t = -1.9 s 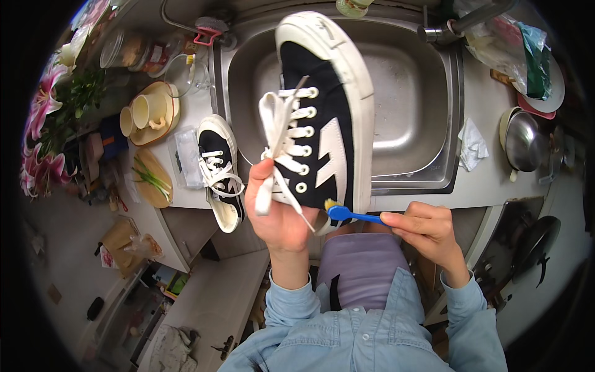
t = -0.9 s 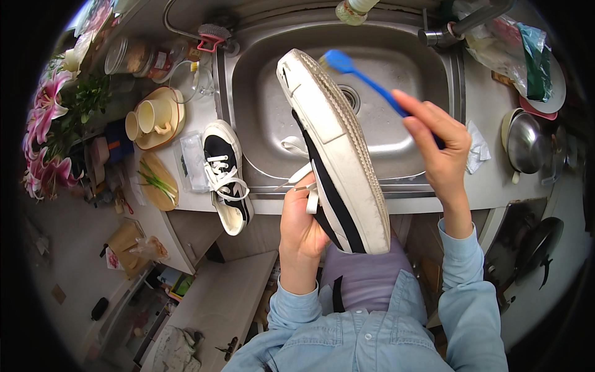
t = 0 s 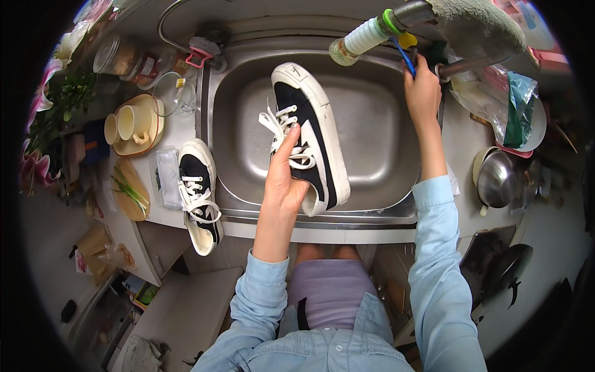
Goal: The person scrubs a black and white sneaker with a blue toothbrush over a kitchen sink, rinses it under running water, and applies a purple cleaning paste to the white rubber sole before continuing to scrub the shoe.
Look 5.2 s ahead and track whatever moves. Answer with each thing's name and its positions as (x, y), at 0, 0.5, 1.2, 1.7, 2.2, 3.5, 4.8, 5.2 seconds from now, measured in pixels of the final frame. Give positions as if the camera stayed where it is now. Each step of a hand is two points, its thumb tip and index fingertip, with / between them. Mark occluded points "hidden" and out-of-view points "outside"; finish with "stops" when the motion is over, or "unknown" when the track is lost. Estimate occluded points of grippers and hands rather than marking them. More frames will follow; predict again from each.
black and white sneaker: (311, 138) (320, 126) (324, 124) (324, 123) (323, 121) (307, 97) (352, 95) (357, 91)
left hand: (295, 127)/(302, 122) (311, 107)/(314, 100) (316, 105)/(318, 97) (323, 108)/(321, 98) (331, 121)/(322, 106) (325, 124)/(328, 108) (352, 130)/(350, 135) (352, 131)/(351, 136)

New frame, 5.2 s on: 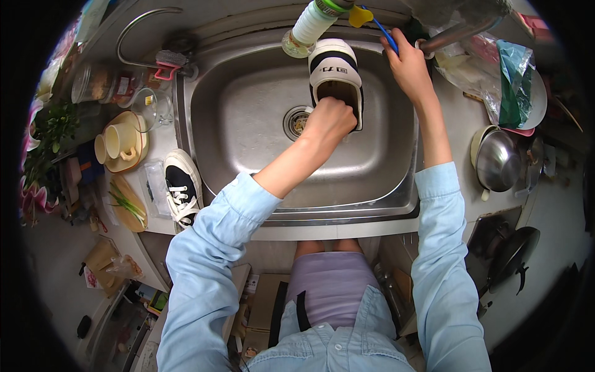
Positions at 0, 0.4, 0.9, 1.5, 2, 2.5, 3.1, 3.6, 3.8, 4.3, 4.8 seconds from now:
black and white sneaker: (336, 79) (327, 72) (326, 66) (327, 69) (300, 116) (269, 175) (274, 185) (280, 186) stops
blue toothbrush: (388, 36) (386, 34) (386, 34) (389, 27) (393, 70) (349, 145) (285, 177) (280, 176) (288, 185) (293, 175) (300, 171)
metal faucet handle: (407, 48) (408, 48) (408, 48) (408, 48) (394, 56) stops
left hand: (334, 121)/(334, 127) (327, 116)/(328, 118) (330, 106)/(331, 96) (331, 112)/(331, 103) (324, 165)/(327, 168) (251, 169)/(263, 165) (253, 164)/(271, 162) (265, 167)/(273, 164) stops
right hand: (384, 41)/(391, 40) (383, 42)/(388, 41) (385, 43)/(391, 40) (385, 33)/(393, 40) (385, 85)/(398, 83) (359, 164)/(355, 146) (300, 185)/(291, 172) (290, 186)/(285, 175) (296, 196)/(292, 185) (302, 185)/(299, 173) (309, 181)/(304, 170)

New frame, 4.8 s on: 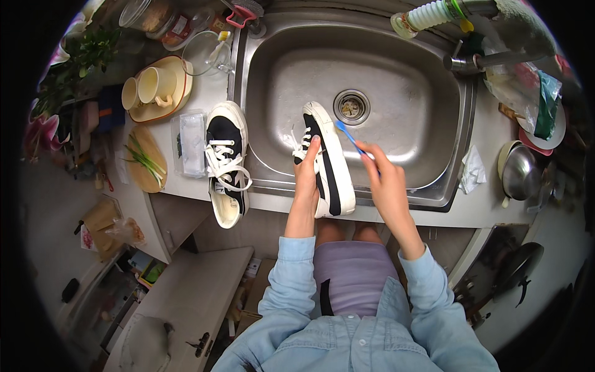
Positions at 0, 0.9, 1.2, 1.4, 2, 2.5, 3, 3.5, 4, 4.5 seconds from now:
blue toothbrush: (358, 146) (349, 150) (351, 163) (345, 145) (356, 158) (369, 182) (364, 194) (368, 214) (370, 228) (370, 222)
right hand: (366, 157)/(362, 146) (356, 160)/(353, 148) (357, 172)/(354, 160) (352, 157)/(348, 145) (363, 170)/(360, 156) (377, 195)/(373, 181) (371, 210)/(369, 194) (373, 230)/(373, 214) (374, 245)/(374, 228) (370, 236)/(372, 221)

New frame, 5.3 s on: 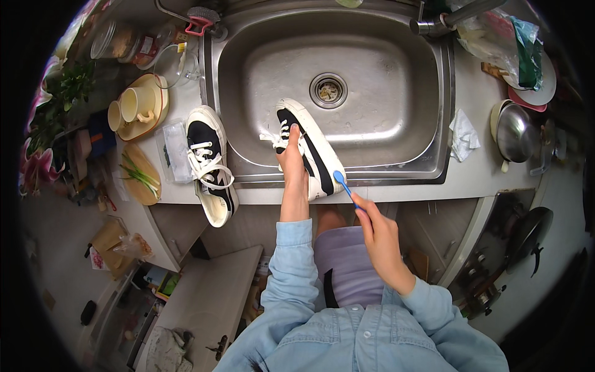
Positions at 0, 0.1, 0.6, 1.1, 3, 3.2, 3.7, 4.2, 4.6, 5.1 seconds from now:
black and white sneaker: (311, 151) (312, 150) (310, 151) (311, 150) (322, 151) (322, 152) (322, 152) (329, 151) (334, 151) (336, 151)
blue toothbrush: (353, 196) (346, 175) (336, 166) (353, 191) (343, 101) (348, 135) (353, 124) (362, 136) (375, 148) (369, 141)
left hand: (296, 125)/(293, 124) (296, 125)/(295, 124) (297, 125)/(296, 122) (298, 125)/(299, 122) (312, 131)/(314, 127) (313, 132)/(316, 127) (316, 131)/(318, 126) (336, 138)/(333, 136) (344, 138)/(340, 137) (348, 136)/(341, 134)
right hand: (359, 211)/(356, 193) (356, 193)/(352, 177) (345, 178)/(340, 165) (363, 207)/(358, 191) (353, 113)/(345, 103) (356, 140)/(348, 128) (362, 132)/(354, 121) (371, 146)/(365, 131) (381, 158)/(379, 142) (376, 153)/(374, 137)

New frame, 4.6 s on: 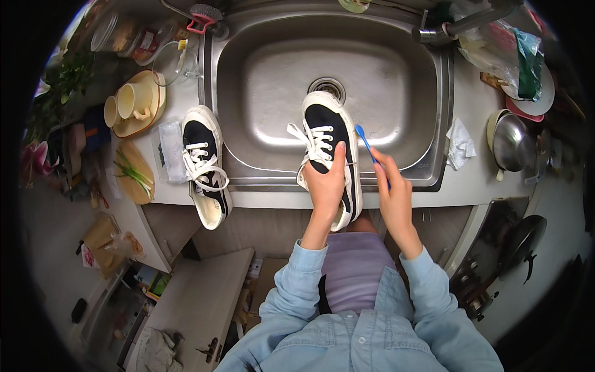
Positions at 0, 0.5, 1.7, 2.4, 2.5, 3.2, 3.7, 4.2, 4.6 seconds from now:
blue toothbrush: (372, 154) (367, 147) (361, 186) (349, 149) (345, 136) (349, 240) (356, 217) (351, 172) (354, 181)
left hand: (342, 144)/(338, 142) (346, 141)/(338, 139) (331, 151)/(333, 143) (325, 156)/(324, 142) (320, 156)/(320, 143) (314, 151)/(313, 141) (311, 163)/(314, 140) (317, 169)/(322, 146) (320, 174)/(325, 152)
right hand: (378, 164)/(376, 148) (373, 159)/(372, 144) (368, 202)/(364, 186) (359, 167)/(355, 148) (354, 149)/(349, 130) (363, 255)/(353, 237) (366, 233)/(362, 213) (362, 193)/(356, 172) (363, 200)/(359, 178)

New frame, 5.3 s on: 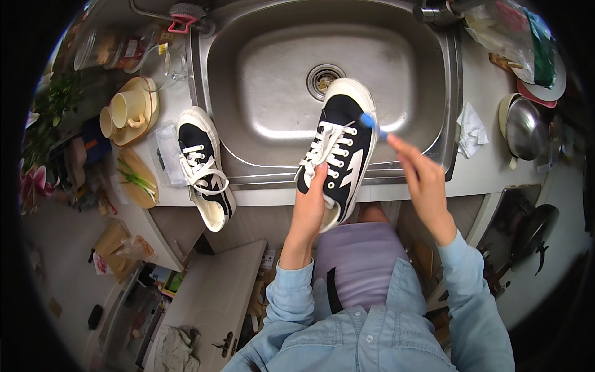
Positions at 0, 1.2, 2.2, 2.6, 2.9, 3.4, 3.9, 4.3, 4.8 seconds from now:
black and white sneaker: (339, 153) (344, 163) (347, 173) (347, 174) (345, 173) (344, 170) (343, 166) (343, 161) (332, 159)
blue toothbrush: (386, 137) (372, 152) (409, 135) (415, 136) (380, 170) (399, 154) (384, 185) (373, 178) (361, 179)
left hand: (321, 161)/(328, 149) (342, 191)/(344, 166) (350, 167)/(349, 155) (347, 165)/(350, 156) (346, 162)/(348, 153) (343, 157)/(348, 153) (335, 152)/(348, 151) (326, 147)/(341, 142) (308, 149)/(321, 145)
right hand: (401, 156)/(393, 134) (384, 171)/(374, 151) (417, 154)/(413, 134) (423, 156)/(419, 139) (391, 189)/(385, 169) (411, 174)/(406, 151) (392, 201)/(390, 181) (378, 196)/(377, 176) (371, 195)/(371, 172)

